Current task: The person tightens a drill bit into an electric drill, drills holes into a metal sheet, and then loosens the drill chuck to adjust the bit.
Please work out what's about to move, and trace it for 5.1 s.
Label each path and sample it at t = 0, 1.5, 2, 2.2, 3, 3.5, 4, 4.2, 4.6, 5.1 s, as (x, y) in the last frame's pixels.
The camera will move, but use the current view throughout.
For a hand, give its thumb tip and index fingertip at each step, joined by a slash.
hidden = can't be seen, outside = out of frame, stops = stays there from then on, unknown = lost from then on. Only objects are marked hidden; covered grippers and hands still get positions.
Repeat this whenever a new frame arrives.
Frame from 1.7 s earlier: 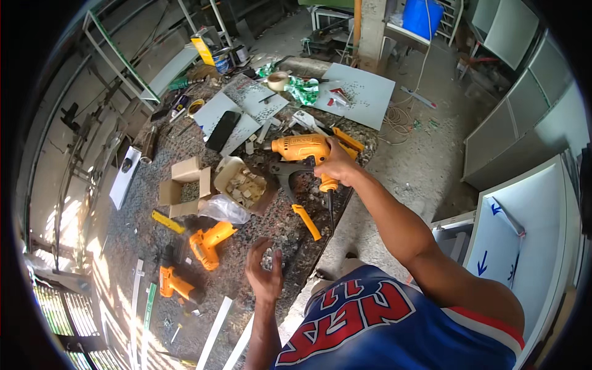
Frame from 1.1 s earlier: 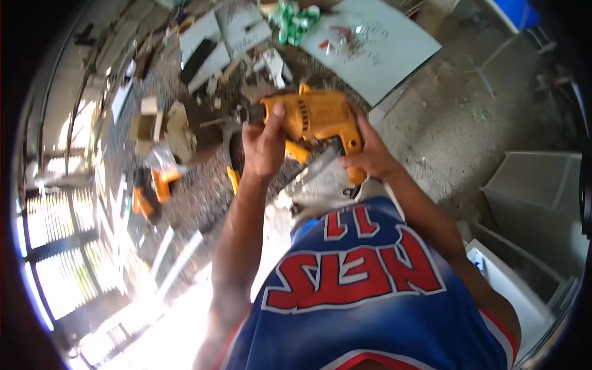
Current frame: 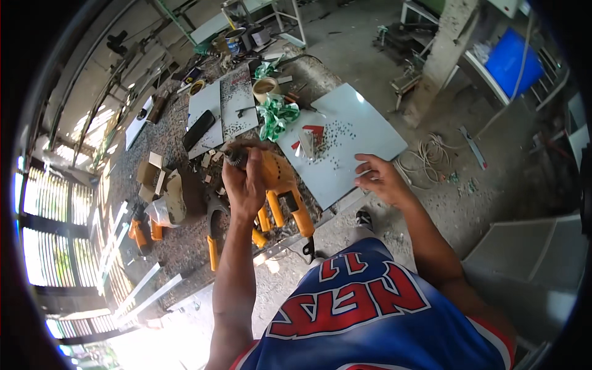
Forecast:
orange corded electric drill: (274, 176) (309, 151) (308, 152) (292, 145) (285, 148) (283, 145) (297, 144) (300, 141) (300, 141) (301, 150)
black T-shaped chuck key: (244, 111) (244, 111) (244, 111) (244, 111) (244, 111) (245, 83) (298, 100) (299, 95) (300, 95) (295, 100)
left hand: (255, 148)/(260, 145) (295, 128)/(288, 133) (294, 129)/(285, 136) (288, 115)/(277, 119) (276, 127)/(267, 126) (278, 121)/(266, 115) (294, 112)/(283, 112) (296, 111)/(285, 105) (297, 109)/(284, 106) (291, 111)/(284, 108)
right hand: (356, 186)/(355, 158) (316, 79)/(311, 84) (326, 96)/(324, 89) (321, 97)/(317, 90) (248, 115)/(248, 108) (238, 93)/(242, 88) (296, 95)/(292, 96) (297, 93)/(291, 93) (298, 92)/(296, 94) (293, 97)/(285, 99)

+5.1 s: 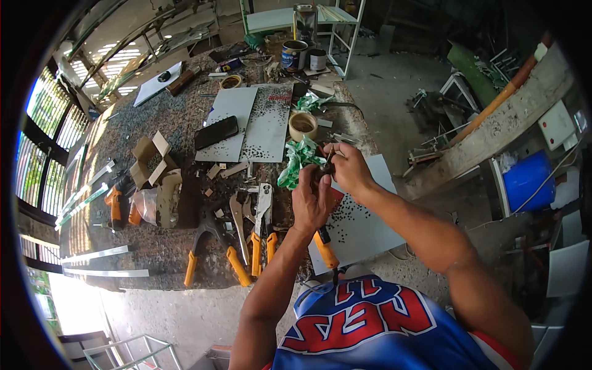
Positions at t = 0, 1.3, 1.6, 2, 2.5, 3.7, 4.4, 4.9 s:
orange corded electric drill: (320, 217) (322, 213) (320, 212) (323, 211) (324, 219) (319, 228) (310, 206) (311, 208)
black T-shaped chuck key: (331, 157) (336, 171) (335, 163) (326, 170) (334, 165) hidden (338, 174) (348, 192)
left hand: (327, 175)/(319, 166) (321, 184)/(309, 175) (322, 183)/(309, 173) (320, 182)/(308, 168) (332, 179)/(318, 165) (334, 182)/(318, 168) (305, 188)/(300, 177) (302, 187)/(299, 178)
right hand: (331, 154)/(322, 152) (338, 174)/(331, 161) (336, 165)/(327, 164) (334, 177)/(329, 175) (340, 169)/(331, 159) (324, 169)/(320, 162) (334, 181)/(342, 173) (354, 196)/(350, 186)

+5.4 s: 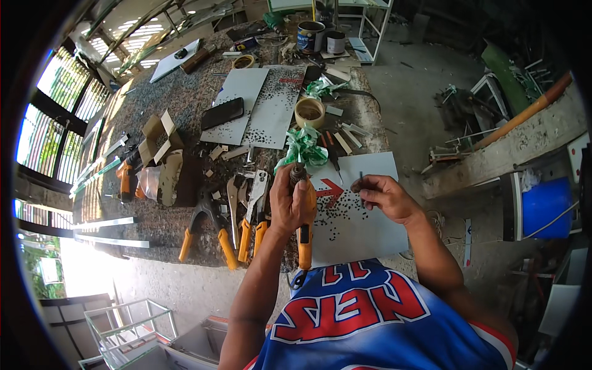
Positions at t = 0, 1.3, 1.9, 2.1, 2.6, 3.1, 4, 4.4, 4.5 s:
orange corded electric drill: (306, 203) (314, 232) (313, 234) (308, 236) (304, 235) (309, 231) (310, 216) stops
black T-shaped chuck key: (359, 184) (344, 174) (353, 172) (346, 168) stops
thin metal drill bit: (300, 157) hidden (335, 142) (334, 142) hidden hidden (328, 158) stops
left hand: (302, 180)/(299, 169) (332, 176)/(322, 159) (338, 174)/(331, 155) (334, 174)/(328, 153) (330, 169)/(325, 162) (336, 176)/(328, 160) (329, 184)/(317, 164) (321, 182)/(316, 160) (320, 182)/(314, 161)
right hand: (360, 193)/(354, 190) (348, 166)/(346, 179) (353, 157)/(353, 173) (340, 173)/(345, 177) (352, 170)/(344, 152) (335, 182)/(334, 181) (345, 175)/(340, 178) (338, 175)/(334, 178) (340, 174)/(336, 178)

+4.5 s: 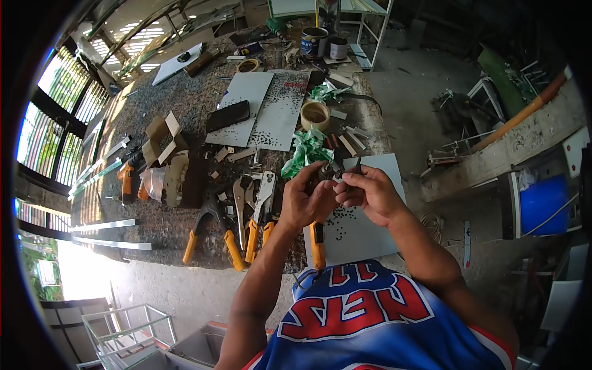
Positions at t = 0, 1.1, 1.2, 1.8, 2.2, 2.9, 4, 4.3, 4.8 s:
orange corded electric drill: (318, 213) (309, 219) (313, 206) (312, 175) (307, 175) (310, 166) (321, 202) (325, 212) (316, 218)
black T-shaped chuck key: (351, 171) hidden hidden hidden hidden hidden hidden hidden (367, 180)
left hand: (328, 182)/(322, 162) (314, 171)/(315, 168) (321, 169)/(319, 168) (329, 162)/(327, 166) (329, 161)/(326, 165) (325, 156)/(322, 161) (323, 160)/(318, 164) (339, 170)/(336, 166) (325, 190)/(322, 176)
right hand: (348, 174)/(344, 178) (328, 183)/(321, 170) (332, 178)/(326, 165) (337, 161)/(335, 173) (334, 173)/(336, 166) (325, 171)/(326, 168) (334, 170)/(328, 166) (354, 168)/(343, 176) (358, 182)/(352, 172)

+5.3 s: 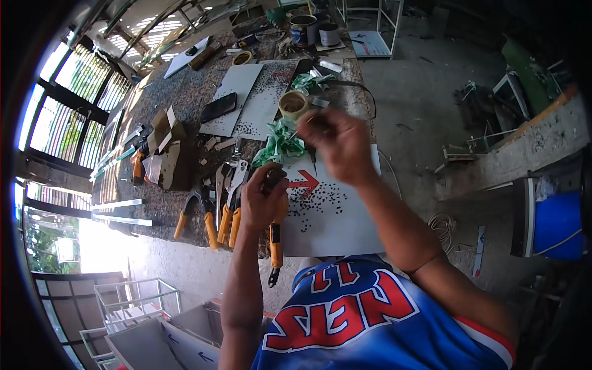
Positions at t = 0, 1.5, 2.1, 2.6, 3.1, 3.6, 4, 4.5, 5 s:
orange corded electric drill: (277, 203) (263, 210) (258, 207) (264, 200) (264, 197) (288, 186) (288, 181) stops
thin metal drill bit: hidden hidden hidden hidden hidden (305, 127) (293, 146) (290, 149) (290, 150)
large crumpled green and white plastic film: (280, 142) (268, 146) (275, 71) stops
left hand: (283, 181)/(279, 167) (254, 187)/(243, 180) (259, 187)/(248, 179) (279, 189)/(264, 176) (276, 184)/(262, 172) (304, 179)/(285, 164) (299, 180)/(286, 163) (302, 178)/(290, 160) (306, 175)/(289, 165)
right hand: (300, 127)/(300, 125) (274, 144)/(269, 132) (281, 104)/(289, 99) (266, 118)/(271, 112) (302, 139)/(304, 135) (304, 130)/(302, 128) (293, 148)/(292, 148) (291, 152)/(291, 149) (289, 152)/(291, 145)

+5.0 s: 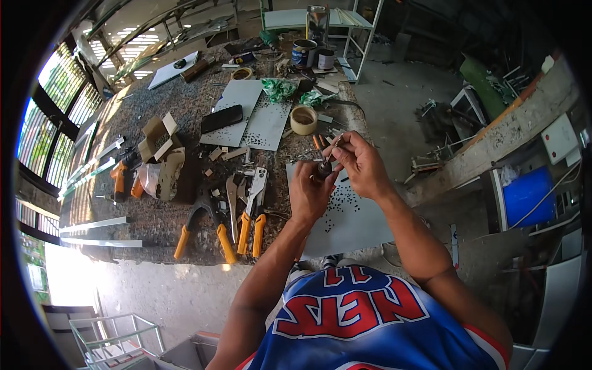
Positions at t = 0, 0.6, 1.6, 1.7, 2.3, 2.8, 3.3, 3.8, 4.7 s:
thin metal drill bit: (333, 149) (331, 147) (332, 158) (333, 157) (332, 161) stops
right hand: (334, 149)/(332, 145) (333, 148)/(333, 143) (336, 153)/(335, 151) (337, 154)/(336, 152) (336, 159)/(334, 157) stops

